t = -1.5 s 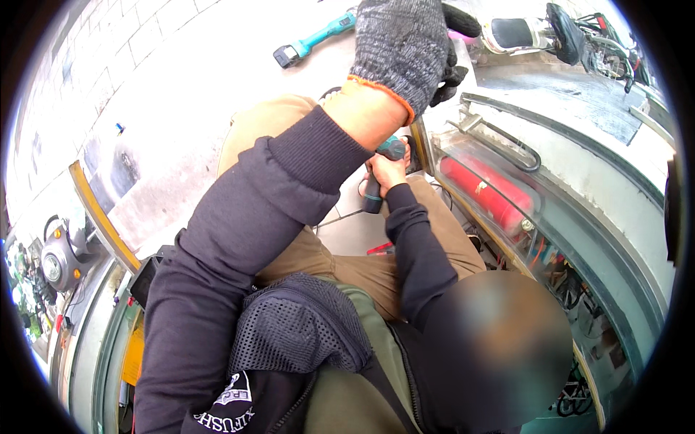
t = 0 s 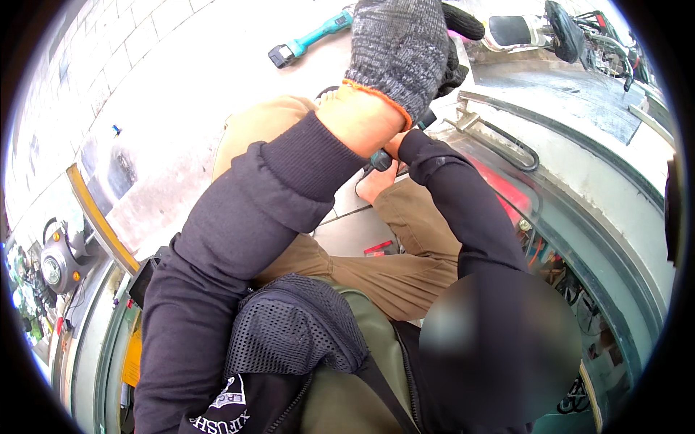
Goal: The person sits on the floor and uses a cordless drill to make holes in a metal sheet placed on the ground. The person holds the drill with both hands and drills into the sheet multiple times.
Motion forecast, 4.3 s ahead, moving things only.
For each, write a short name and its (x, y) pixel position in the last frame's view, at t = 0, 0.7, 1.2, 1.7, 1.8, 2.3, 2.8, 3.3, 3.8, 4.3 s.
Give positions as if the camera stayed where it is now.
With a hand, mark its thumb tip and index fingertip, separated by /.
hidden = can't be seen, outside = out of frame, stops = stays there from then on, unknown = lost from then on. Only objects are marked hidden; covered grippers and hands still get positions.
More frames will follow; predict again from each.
right hand: (381, 137)/(382, 136) (375, 161)/(379, 154) (354, 151)/(355, 148) (389, 153)/(390, 150) (382, 154)/(384, 148) (358, 148)/(359, 148) (370, 160)/(381, 145) (360, 155)/(365, 153) (360, 155)/(363, 153) (364, 158)/(369, 158)

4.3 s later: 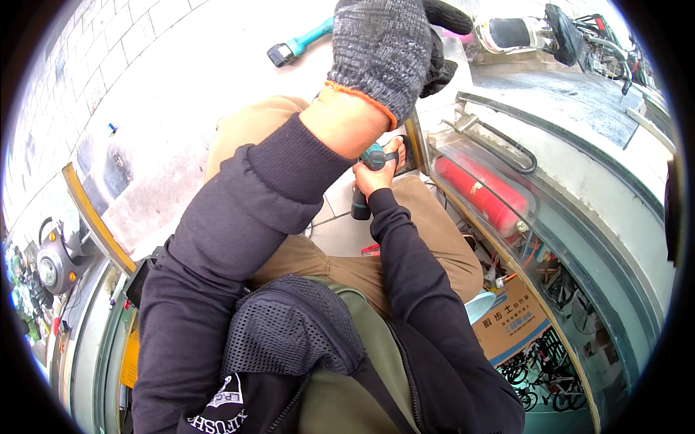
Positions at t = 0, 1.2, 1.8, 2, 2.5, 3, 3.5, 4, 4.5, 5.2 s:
teal cordless drill: (371, 162) (375, 155) (360, 158) (361, 162) (365, 156) (367, 155) (372, 160) (367, 160) (356, 163) (368, 161)
left hand: outside outside (370, 136)/(375, 113) (363, 182)/(360, 176) (356, 232)/(345, 227) (331, 183)/(328, 173) (323, 142)/(321, 137) (335, 151)/(334, 150) (333, 157)/(332, 151) (331, 159)/(331, 154)
right hand: (364, 159)/(369, 159) (362, 166)/(367, 160) (355, 169)/(361, 171) (360, 178)/(371, 172) (365, 171)/(372, 169) (368, 169)/(372, 164) (369, 175)/(374, 171) (358, 174)/(365, 169) (347, 177)/(355, 175) (360, 173)/(365, 170)

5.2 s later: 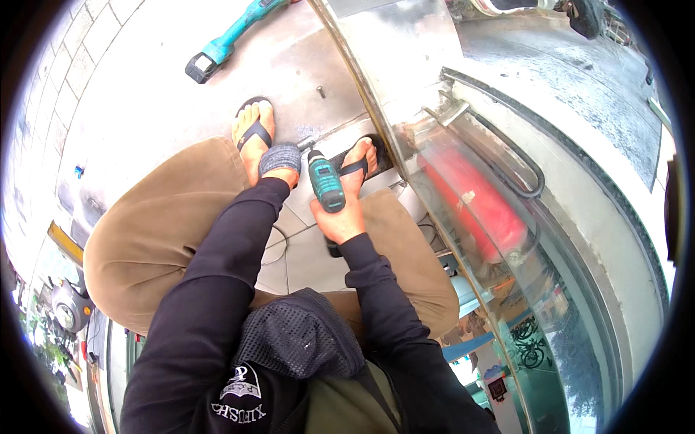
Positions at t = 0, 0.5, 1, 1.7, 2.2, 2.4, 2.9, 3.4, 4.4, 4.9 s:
teal cordless drill: (326, 182) (316, 184) (309, 189) (315, 186) stops
right hand: (317, 200)/(323, 193) (305, 203)/(314, 200) (304, 207)/(315, 202) (304, 201)/(313, 199) (301, 201)/(312, 200) (305, 200)/(311, 200) (299, 200)/(310, 200) (299, 199)/(309, 199) stops

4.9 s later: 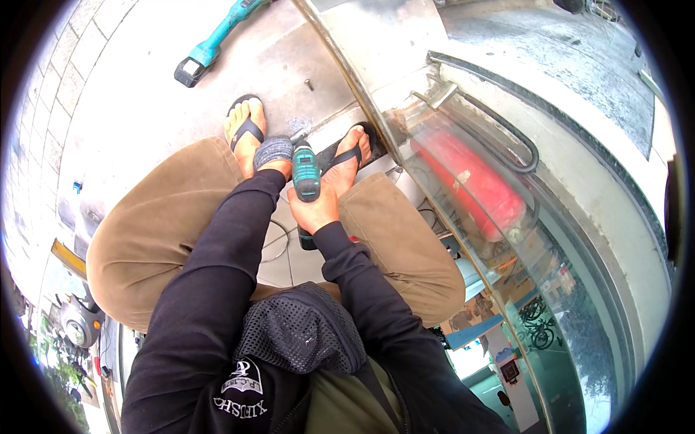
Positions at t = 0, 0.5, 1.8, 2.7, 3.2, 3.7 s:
teal cordless drill: (306, 174) (307, 173) (306, 173) (313, 177) (312, 191) (285, 215)
right hand: (292, 190)/(300, 190) (290, 190)/(299, 191) (295, 188)/(298, 193) (299, 193)/(303, 196) (301, 207)/(309, 204) (298, 226)/(304, 208)

